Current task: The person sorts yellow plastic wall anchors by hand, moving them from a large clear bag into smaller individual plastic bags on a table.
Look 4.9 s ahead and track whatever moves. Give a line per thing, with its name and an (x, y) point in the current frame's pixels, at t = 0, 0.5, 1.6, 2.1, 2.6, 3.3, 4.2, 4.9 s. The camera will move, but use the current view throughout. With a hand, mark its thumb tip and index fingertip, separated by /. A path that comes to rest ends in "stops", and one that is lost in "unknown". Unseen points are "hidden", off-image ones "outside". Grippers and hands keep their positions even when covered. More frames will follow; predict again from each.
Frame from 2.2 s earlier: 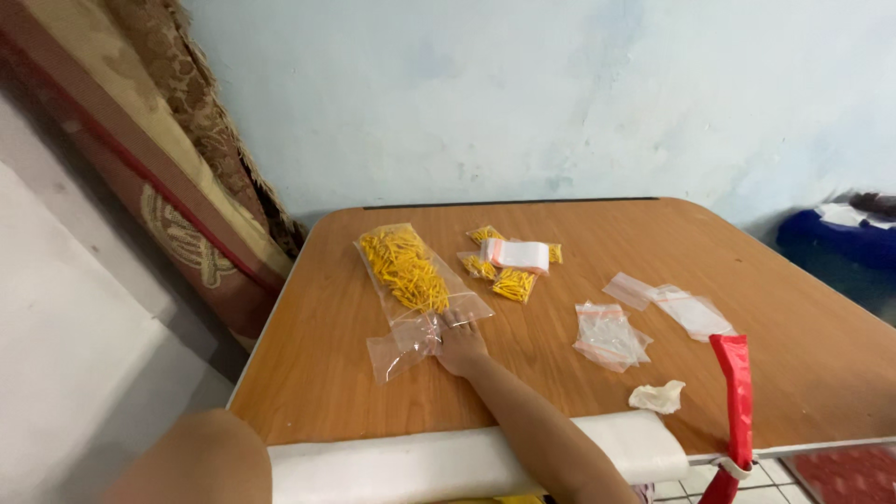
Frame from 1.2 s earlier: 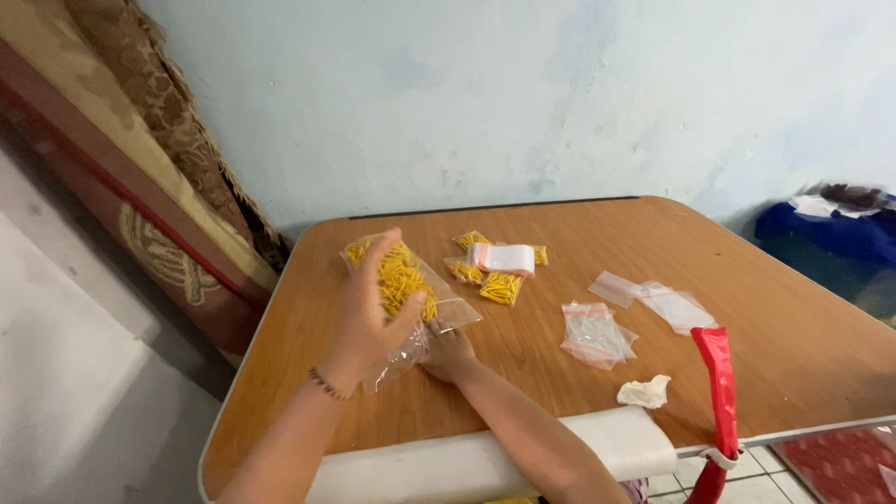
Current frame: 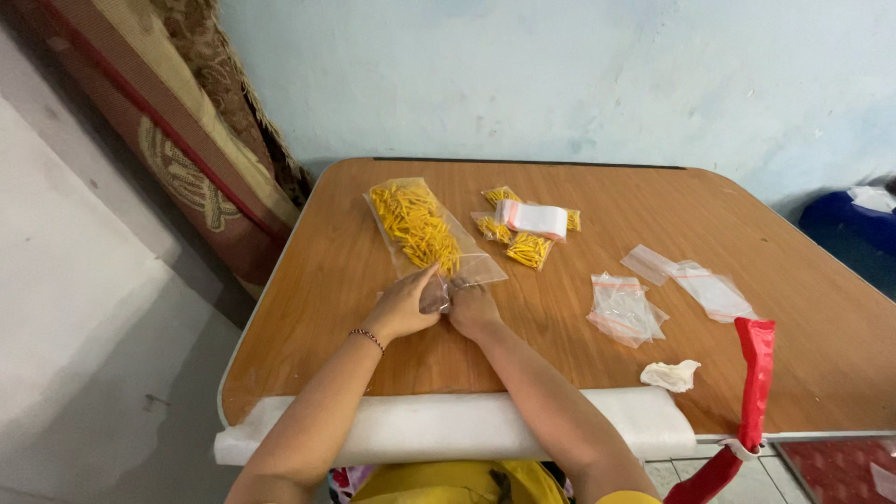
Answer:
small clear plastic bag: (433, 297) (437, 295) (430, 286) (425, 283) (422, 284) (438, 301) (435, 290) (445, 276)
yellow plastic wall anchor: hidden hidden hidden (453, 301) (463, 271) hidden hidden hidden
left hand: (437, 316)/(437, 263) (447, 323)/(440, 260) (450, 301)/(431, 263) (444, 299)/(425, 258) (442, 300)/(425, 256) (459, 320)/(452, 272) (446, 309)/(436, 262) (447, 309)/(419, 247)
right hand: (447, 303)/(446, 284) (464, 290)/(460, 289) (465, 291)/(464, 290) (463, 304)/(467, 304) (477, 279)/(474, 279) (454, 300)/(452, 292) (447, 289)/(444, 291) (481, 257)/(474, 264)

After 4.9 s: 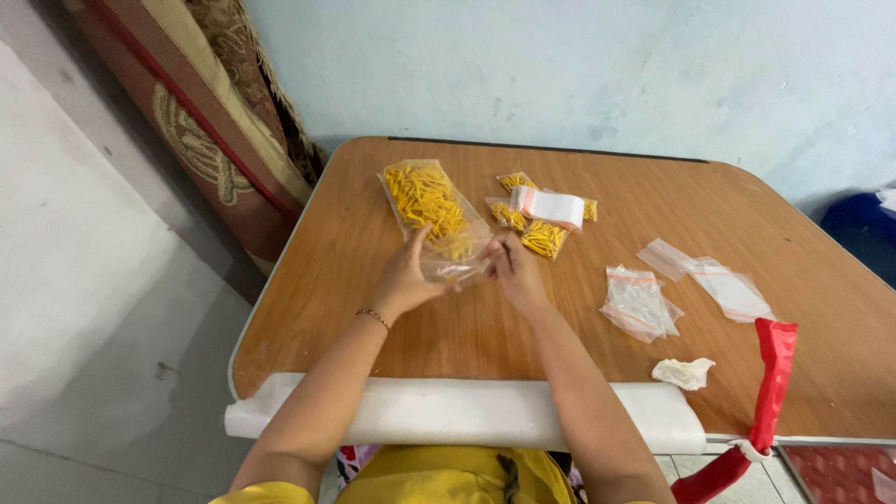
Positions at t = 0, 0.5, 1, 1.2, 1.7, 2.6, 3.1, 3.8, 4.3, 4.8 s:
small clear plastic bag: (456, 260) (465, 237) (461, 242) (459, 241) (455, 239) (440, 270) (442, 268) (422, 255) stops
left hand: (458, 293)/(433, 230) (438, 256)/(439, 254) (438, 266)/(438, 257) (437, 271)/(439, 259) (451, 273)/(410, 219) (461, 286)/(450, 237) (458, 283)/(443, 230) (441, 267)/(417, 220) stops
right hand: (495, 242)/(487, 249) (512, 232)/(499, 239) (492, 239)/(484, 245) (492, 244)/(486, 231) (484, 253)/(487, 221) (453, 269)/(444, 247) (469, 256)/(458, 257) (476, 289)/(468, 272) (452, 295)/(465, 249) (432, 299)/(445, 265)

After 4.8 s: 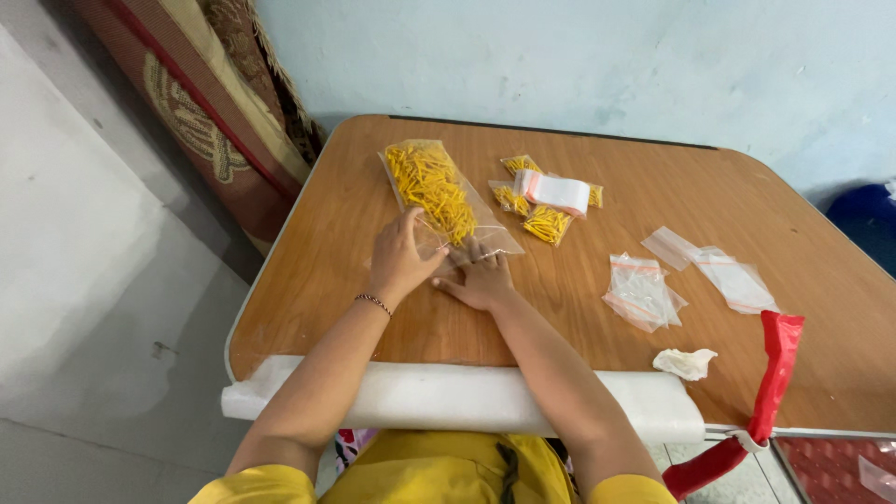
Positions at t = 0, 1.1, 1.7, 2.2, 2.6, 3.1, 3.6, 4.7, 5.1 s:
small clear plastic bag: (427, 242) (429, 244) (431, 243) (431, 242) (431, 242) (433, 243) (436, 248) (449, 272) (451, 272)
left hand: (444, 256)/(422, 208) (446, 258)/(423, 210) (444, 258)/(424, 211) (446, 256)/(423, 209) (447, 258)/(424, 209) (450, 261)/(426, 211) (453, 268)/(429, 217) (460, 288)/(460, 233) (464, 294)/(463, 234)
right hand: (434, 284)/(448, 249) (470, 267)/(467, 262) (473, 264)/(469, 261) (473, 262)/(478, 260) (473, 262)/(477, 259) (474, 263)/(477, 261) (478, 275)/(476, 271) (459, 268)/(459, 258) (459, 260)/(453, 262)

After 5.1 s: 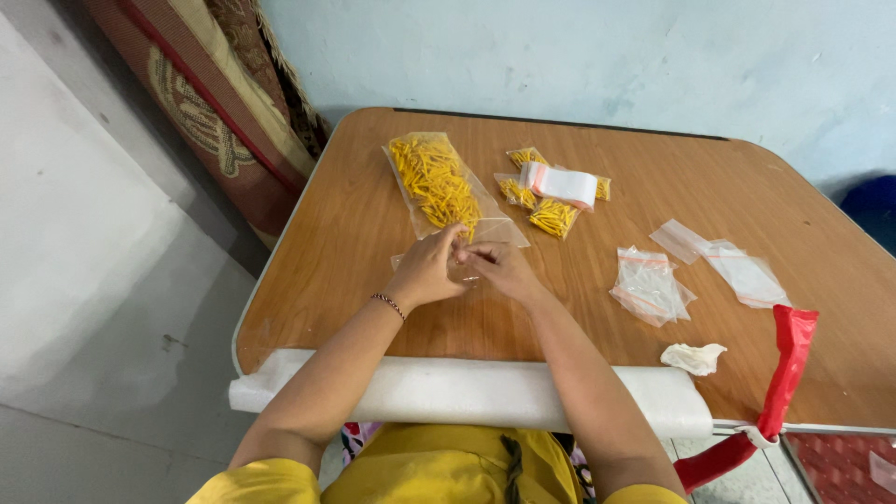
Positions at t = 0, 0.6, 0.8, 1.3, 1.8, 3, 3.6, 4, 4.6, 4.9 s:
small clear plastic bag: (455, 266) (461, 245) (471, 249) (479, 230) (482, 225) (463, 228) (450, 230) (442, 243) (445, 252) (445, 251)
left hand: (468, 289)/(468, 228) (467, 283)/(450, 210) (468, 273)/(454, 229) (461, 253)/(459, 249) (458, 243)/(456, 246) (443, 223)/(442, 228) (426, 227)/(420, 221) (461, 252)/(429, 190) (452, 275)/(452, 231) (454, 272)/(448, 228)
right hand: (463, 254)/(457, 256) (487, 230)/(480, 231) (508, 220)/(501, 222) (527, 210)/(520, 211) (529, 210)/(521, 212) (483, 228)/(478, 232) (476, 235)/(465, 232) (456, 247)/(445, 253) (474, 237)/(472, 247) (476, 267)/(474, 257)

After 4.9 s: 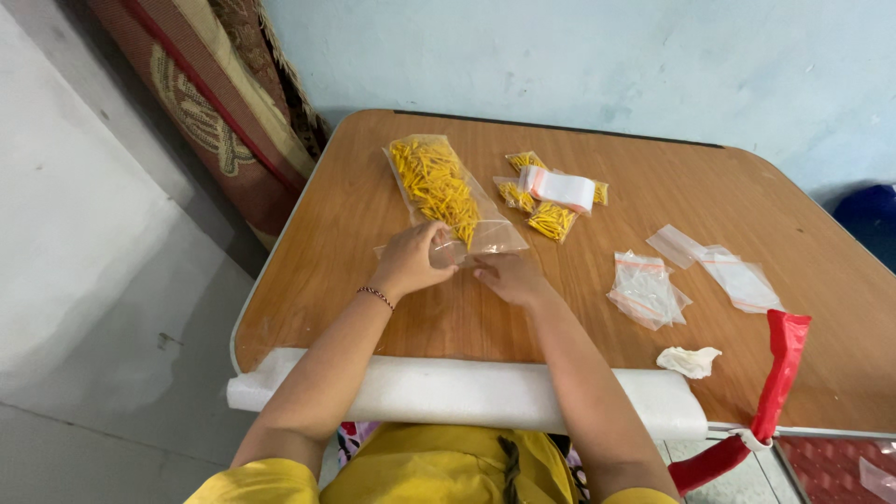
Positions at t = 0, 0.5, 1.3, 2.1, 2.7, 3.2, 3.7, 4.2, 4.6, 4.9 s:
small clear plastic bag: (444, 252) (444, 253) (443, 257) (443, 257) (445, 260) (443, 262) (443, 257) (448, 255) (456, 266) (457, 265)
left hand: (452, 273)/(447, 230) (455, 272)/(446, 234) (455, 276)/(446, 244) (455, 280)/(448, 249) (455, 284)/(449, 254) (453, 285)/(448, 253) (452, 281)/(446, 247) (460, 281)/(454, 240) (468, 292)/(469, 243) (473, 289)/(467, 241)
right hand: (475, 269)/(472, 259) (463, 294)/(468, 245) (453, 276)/(463, 252) (448, 279)/(466, 242) (451, 280)/(466, 243) (451, 284)/(460, 251) (466, 270)/(462, 261) (492, 251)/(482, 248) (468, 256)/(473, 274) (472, 249)/(469, 259)

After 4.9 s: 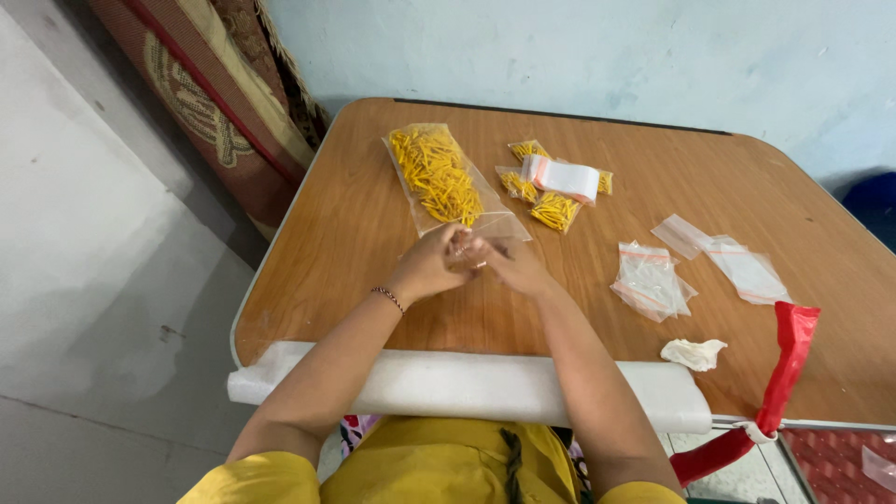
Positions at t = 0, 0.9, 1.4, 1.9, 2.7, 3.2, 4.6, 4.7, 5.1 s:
small clear plastic bag: (459, 256) (464, 215) (448, 212) (440, 207) (438, 199) (438, 198) (435, 212) (435, 207) (431, 203)
left hand: (475, 280)/(468, 232) (458, 225)/(449, 211) (462, 230)/(450, 225) (452, 228)/(442, 220) (461, 236)/(451, 222) (460, 230)/(456, 229) (458, 224)/(454, 225) (458, 225)/(454, 224) (454, 229)/(448, 219)
right hand: (474, 240)/(471, 250) (500, 216)/(495, 219) (475, 236)/(478, 221) (471, 244)/(475, 223) (471, 237)/(477, 226) (468, 236)/(471, 233) (462, 243)/(467, 233) (461, 242)/(467, 231) (465, 236)/(469, 231)

